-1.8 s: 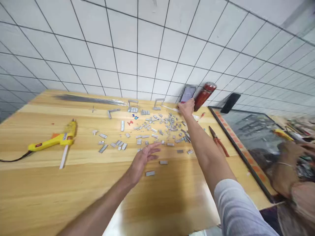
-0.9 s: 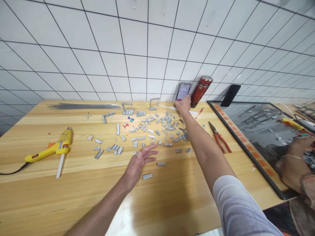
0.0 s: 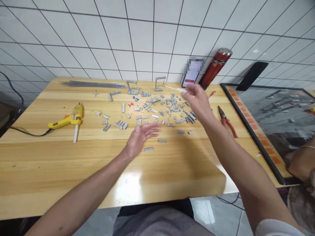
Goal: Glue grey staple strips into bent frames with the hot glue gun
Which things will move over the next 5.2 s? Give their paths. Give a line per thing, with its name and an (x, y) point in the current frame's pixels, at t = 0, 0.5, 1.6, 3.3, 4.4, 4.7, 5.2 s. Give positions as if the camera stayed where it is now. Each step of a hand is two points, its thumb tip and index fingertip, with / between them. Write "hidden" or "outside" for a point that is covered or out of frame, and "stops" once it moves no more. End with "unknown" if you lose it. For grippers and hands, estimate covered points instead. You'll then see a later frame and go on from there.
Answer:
yellow hot glue gun: (74, 118) (74, 118) (74, 118) (78, 116) (111, 136) stops
left hand: (138, 124)/(156, 124) (137, 124)/(149, 132) (143, 138)/(142, 141) (80, 122)/(78, 116) (112, 138)/(112, 139) stops
right hand: (182, 92)/(185, 86) (160, 137)/(157, 140) (163, 138)/(161, 139) (163, 136)/(161, 135) (161, 138)/(160, 135) (146, 133)/(143, 129) (145, 135)/(146, 136)

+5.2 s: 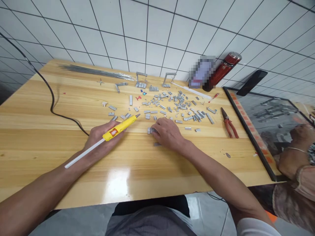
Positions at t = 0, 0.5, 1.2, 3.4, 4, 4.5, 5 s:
yellow hot glue gun: (120, 128) (126, 131) (127, 130) (124, 129) (125, 130) (127, 131) (130, 132)
left hand: (123, 132)/(122, 130) (122, 136)/(127, 129) (127, 134)/(128, 129) (125, 132)/(123, 130) (123, 138)/(128, 131) (122, 138)/(127, 129) (127, 135)/(129, 131)
right hand: (154, 130)/(154, 131) (170, 138)/(169, 134) (175, 137)/(172, 134) unknown

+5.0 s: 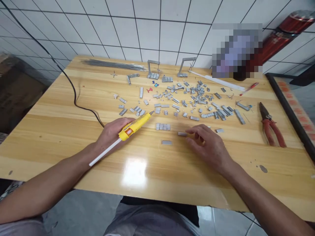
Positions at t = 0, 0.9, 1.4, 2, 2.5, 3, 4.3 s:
yellow hot glue gun: (134, 127) (125, 114) (131, 121) (138, 120) (145, 129) stops
grey staple strip: (182, 134) (181, 133) (182, 134) (185, 122) (177, 126) (178, 128) (177, 129)
left hand: (133, 129)/(136, 125) (128, 120)/(125, 121) (133, 127)/(131, 127) (145, 129)/(142, 127) (154, 138)/(150, 139) stops
right hand: (189, 137)/(186, 133) (182, 135)/(179, 133) (185, 135)/(182, 134) (186, 125)/(181, 120) (181, 128)/(176, 125) stops

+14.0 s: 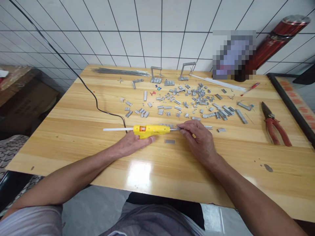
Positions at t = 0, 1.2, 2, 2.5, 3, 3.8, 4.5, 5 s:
yellow hot glue gun: (151, 131) (150, 131) (150, 131) (144, 119) (126, 110) (105, 101) stops
grey staple strip: (179, 128) (179, 128) (180, 127) (187, 124) (181, 126) (184, 139) (178, 142) (178, 142)
left hand: (156, 138)/(151, 141) (156, 138)/(150, 142) (156, 138)/(149, 142) (149, 126)/(147, 129) unknown
right hand: (183, 129)/(176, 127) (183, 129)/(176, 127) (184, 129)/(177, 127) (188, 127)/(184, 124) (184, 128)/(179, 126) (185, 139)/(181, 138) (182, 143)/(178, 142) (181, 142)/(177, 141)

